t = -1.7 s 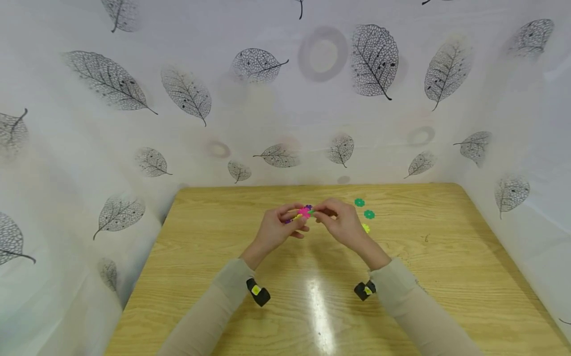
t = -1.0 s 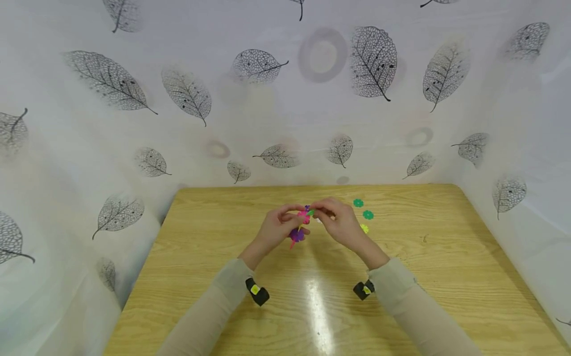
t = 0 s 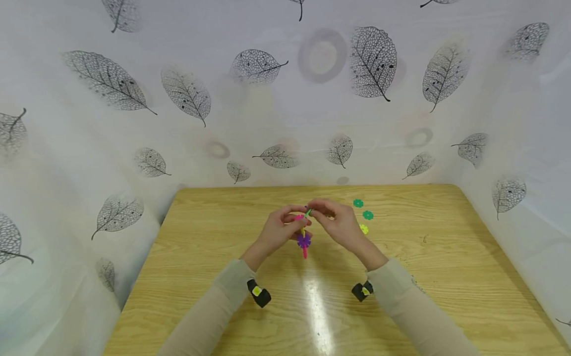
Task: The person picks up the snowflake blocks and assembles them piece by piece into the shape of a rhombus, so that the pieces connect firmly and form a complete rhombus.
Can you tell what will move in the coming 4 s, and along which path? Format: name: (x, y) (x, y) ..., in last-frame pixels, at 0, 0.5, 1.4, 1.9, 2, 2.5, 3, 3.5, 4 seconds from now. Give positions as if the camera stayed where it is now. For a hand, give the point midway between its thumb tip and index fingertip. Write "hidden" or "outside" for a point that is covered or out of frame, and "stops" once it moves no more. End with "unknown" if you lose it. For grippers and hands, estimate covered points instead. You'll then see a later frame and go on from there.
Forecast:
chain of pink, purple and yellow snowflake blocks: (303, 232) (299, 230) (294, 227) stops
yellow snowflake block: hidden (350, 247) (350, 247) (350, 247) (350, 247) (352, 244) (352, 243) (351, 243) (341, 233)
left hand: (308, 216) (306, 213) (299, 210) stops
right hand: (309, 210) (319, 213) (344, 231) (347, 240) (347, 241) (353, 241) (352, 244) (351, 244) (342, 230)

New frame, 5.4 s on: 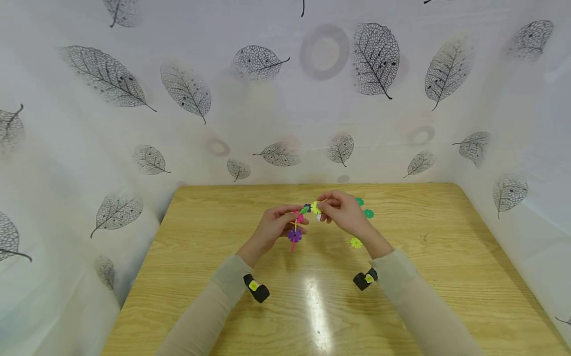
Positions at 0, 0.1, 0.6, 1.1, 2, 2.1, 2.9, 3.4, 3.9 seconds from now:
chain of pink, purple and yellow snowflake blocks: (296, 226) (296, 226) (297, 228) (298, 226) (299, 227) (299, 227) (304, 230) (306, 236) (307, 237)
light green snowflake block: (304, 210) (304, 210) (306, 211) (306, 211) (306, 212) (306, 212) (308, 215) (304, 222) (304, 222)
yellow snowflake block: (316, 208) (315, 207) (315, 207) (313, 207) (312, 208) (312, 208) (312, 207) (307, 213) (306, 214)

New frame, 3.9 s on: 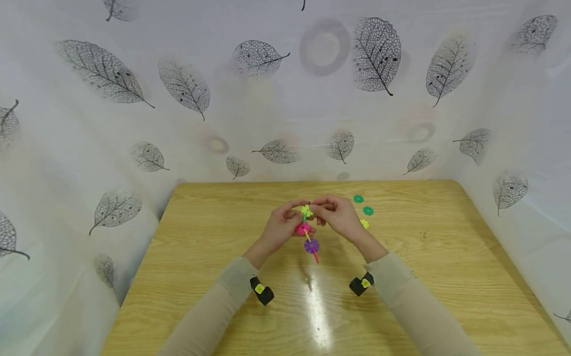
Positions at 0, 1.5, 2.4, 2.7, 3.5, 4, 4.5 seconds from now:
chain of pink, purple and yellow snowflake blocks: (307, 234) (295, 233) stops
yellow snowflake block: hidden (354, 238) (354, 237) (354, 236) (355, 237) (341, 221) (325, 209)
right hand: (312, 207) (353, 238) (353, 238) (353, 238) (354, 239) (343, 220) (328, 205)

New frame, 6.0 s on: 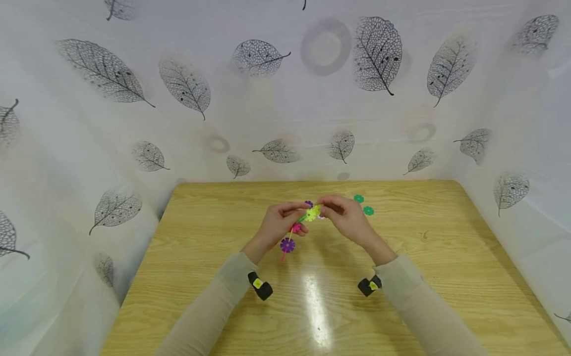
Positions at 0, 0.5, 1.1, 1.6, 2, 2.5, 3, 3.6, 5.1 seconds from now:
chain of pink, purple and yellow snowflake blocks: (294, 233) (295, 234) (295, 235) (296, 235) (298, 236) (309, 242) (303, 241) (293, 236) (290, 233)
light green snowflake block: (302, 220) (304, 220) (303, 221) (304, 221) (306, 222) (312, 229) (307, 229) (302, 227) hidden
right hand: (318, 206) (318, 208) (317, 209) (319, 211) (318, 212) (317, 209) (317, 209) (346, 210) (362, 223)

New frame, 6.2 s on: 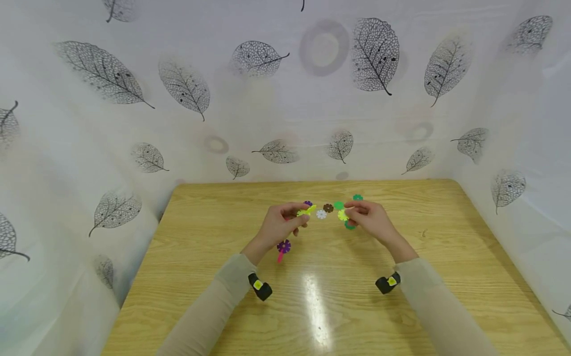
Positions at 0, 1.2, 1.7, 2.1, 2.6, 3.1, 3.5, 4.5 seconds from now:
chain of pink, purple and yellow snowflake blocks: (289, 234) (290, 234) (290, 233) (293, 234) (296, 232) (295, 233) (297, 232) (303, 246)
light green snowflake block: hidden hidden hidden hidden hidden hidden (303, 223) (305, 238)
yellow snowflake block: (302, 213) (304, 213) (304, 213) (306, 212) (307, 210) (306, 213) (310, 217) (310, 229)
yellow snowflake block: (311, 209) (314, 210) (314, 210) (315, 209) (315, 208) (314, 211) (315, 211) (313, 221)
yellow snowflake block: (344, 215) (324, 205) (322, 206) (322, 206) (322, 204) (321, 207) (321, 207) (317, 212)
right hand: (345, 210) (326, 200) (323, 201) (323, 201) (324, 199) (322, 202) (323, 202) (320, 207)

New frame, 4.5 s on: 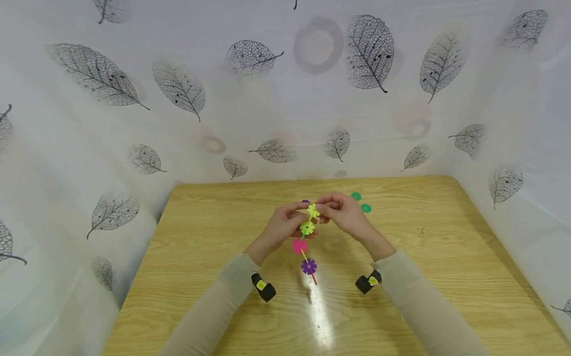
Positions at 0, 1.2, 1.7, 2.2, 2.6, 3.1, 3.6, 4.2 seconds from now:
yellow snowflake block: (314, 211) (305, 208) stops
dark green snowflake block: (347, 223) (347, 223) (347, 223) (347, 223) (347, 220) (347, 221) (344, 223) (325, 208)
right hand: (317, 206) (336, 205) (348, 215) (350, 218) (348, 219) (347, 221) (345, 220) (328, 210)

